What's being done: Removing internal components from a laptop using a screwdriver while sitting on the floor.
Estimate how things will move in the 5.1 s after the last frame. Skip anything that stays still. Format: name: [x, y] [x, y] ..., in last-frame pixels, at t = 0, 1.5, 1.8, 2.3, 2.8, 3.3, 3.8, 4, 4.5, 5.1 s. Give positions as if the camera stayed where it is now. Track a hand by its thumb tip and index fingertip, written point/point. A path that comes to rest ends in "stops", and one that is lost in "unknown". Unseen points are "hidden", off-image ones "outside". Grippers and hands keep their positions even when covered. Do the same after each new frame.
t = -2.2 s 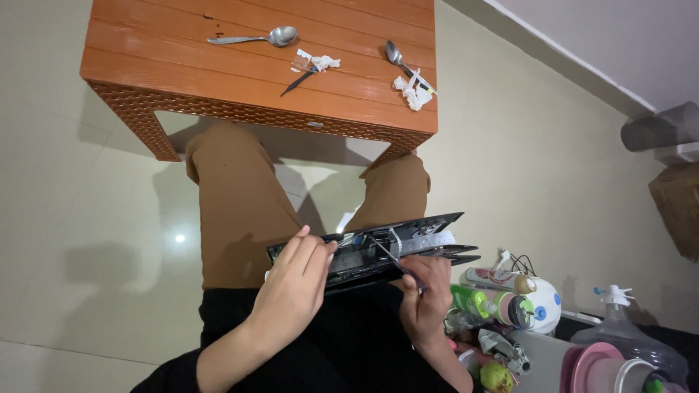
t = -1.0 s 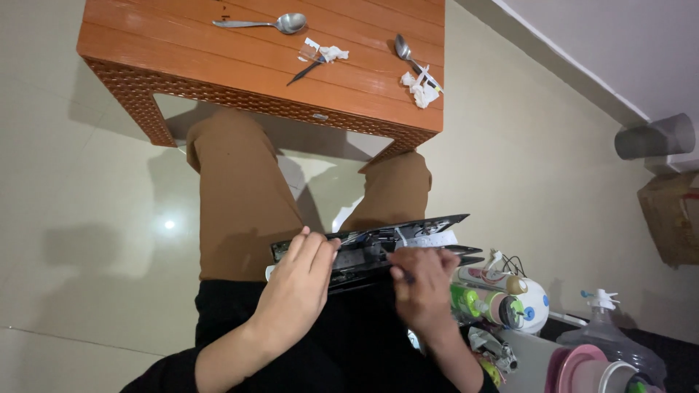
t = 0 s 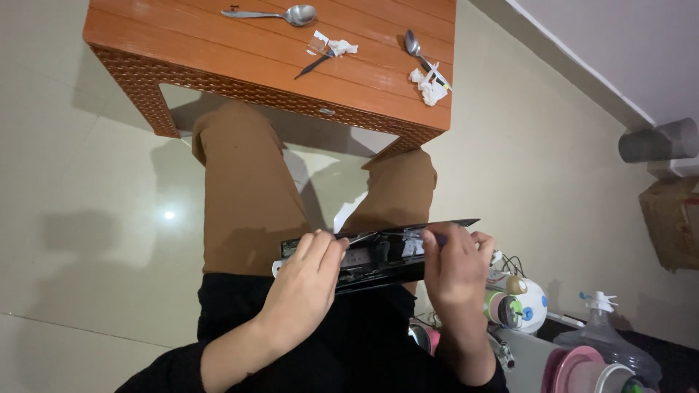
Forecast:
screwdriver with clear handle: [427, 235] [454, 286] [442, 272] [436, 269] [440, 272] [434, 268] [432, 271] [429, 268] stops
thin metal prying tool: [355, 240] [355, 241] [355, 241] [355, 242] [355, 241] [355, 242] [356, 242] [356, 243] [361, 247] [372, 253]
left hand: [339, 259]/[347, 239] [338, 256]/[344, 243] [341, 255]/[343, 244] [341, 254]/[342, 246] [341, 253]/[342, 245] [341, 253]/[342, 245] [341, 254]/[344, 243] [342, 255]/[345, 244] [345, 262]/[351, 251] [349, 275]/[363, 254]
right hand: [426, 233]/[429, 232] [479, 305]/[462, 295] [461, 280]/[447, 276] [447, 277]/[438, 272] [451, 281]/[441, 276] [442, 277]/[435, 271] [441, 280]/[435, 275] [436, 278]/[432, 272] stops

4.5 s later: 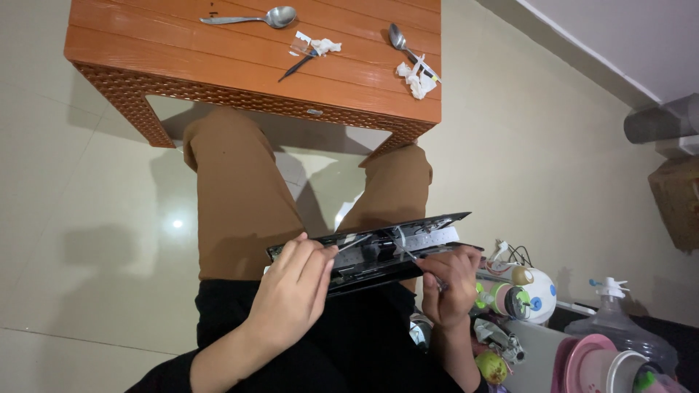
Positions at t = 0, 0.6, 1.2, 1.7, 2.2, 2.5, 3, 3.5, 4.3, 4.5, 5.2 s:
screwdriver with clear handle: [416, 261] [417, 260] [428, 272] [425, 271] [421, 267] [417, 265] [428, 273] [418, 265] stops
thin metal prying tool: [345, 247] [358, 251] [356, 251] [359, 254] [359, 253] [356, 248] stops
left hand: [330, 262]/[335, 251] [336, 276]/[349, 253] [340, 264]/[341, 257] [342, 271]/[348, 256] [343, 269]/[348, 255] [340, 269]/[346, 253] [336, 267]/[345, 245] [341, 265]/[345, 250] stops
right hand: [424, 270]/[420, 262] [424, 269]/[420, 262] [441, 283]/[432, 277] [436, 283]/[427, 277] [429, 278]/[423, 270] [424, 275]/[420, 269] [438, 284]/[430, 277] [427, 273]/[422, 269] stops

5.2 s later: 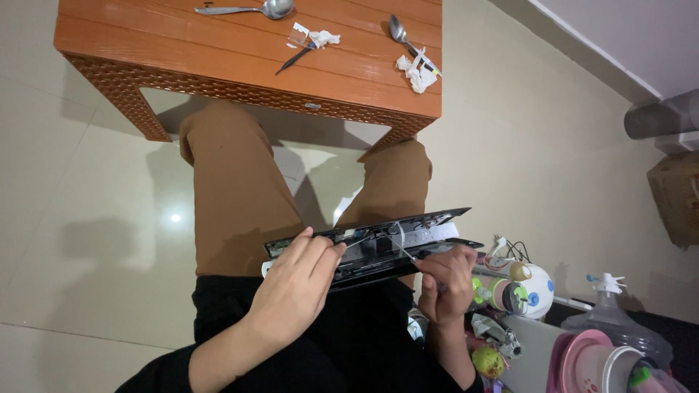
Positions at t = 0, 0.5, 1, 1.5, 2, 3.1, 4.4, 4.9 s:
right hand: [423, 272]/[417, 265] [427, 277]/[422, 272] [421, 276]/[419, 270] [425, 277]/[420, 270] [424, 286]/[418, 277] [423, 282]/[416, 275] [417, 287]/[411, 278] [416, 286]/[410, 276]

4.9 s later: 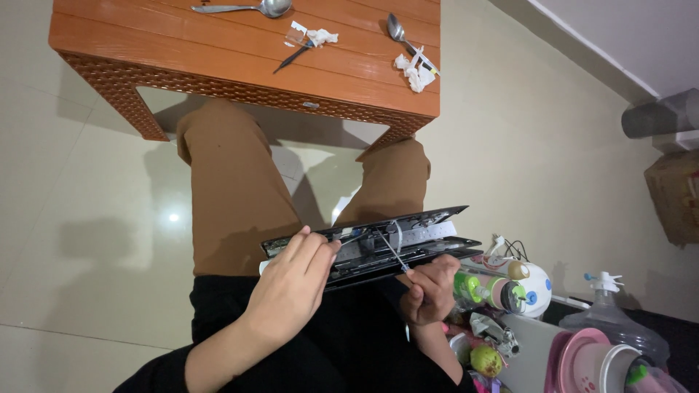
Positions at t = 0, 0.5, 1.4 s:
screwdriver with clear handle: [405, 266] [407, 266] [437, 268]
right hand: [414, 284]/[409, 274] [416, 281]/[411, 273] [455, 284]/[442, 275]

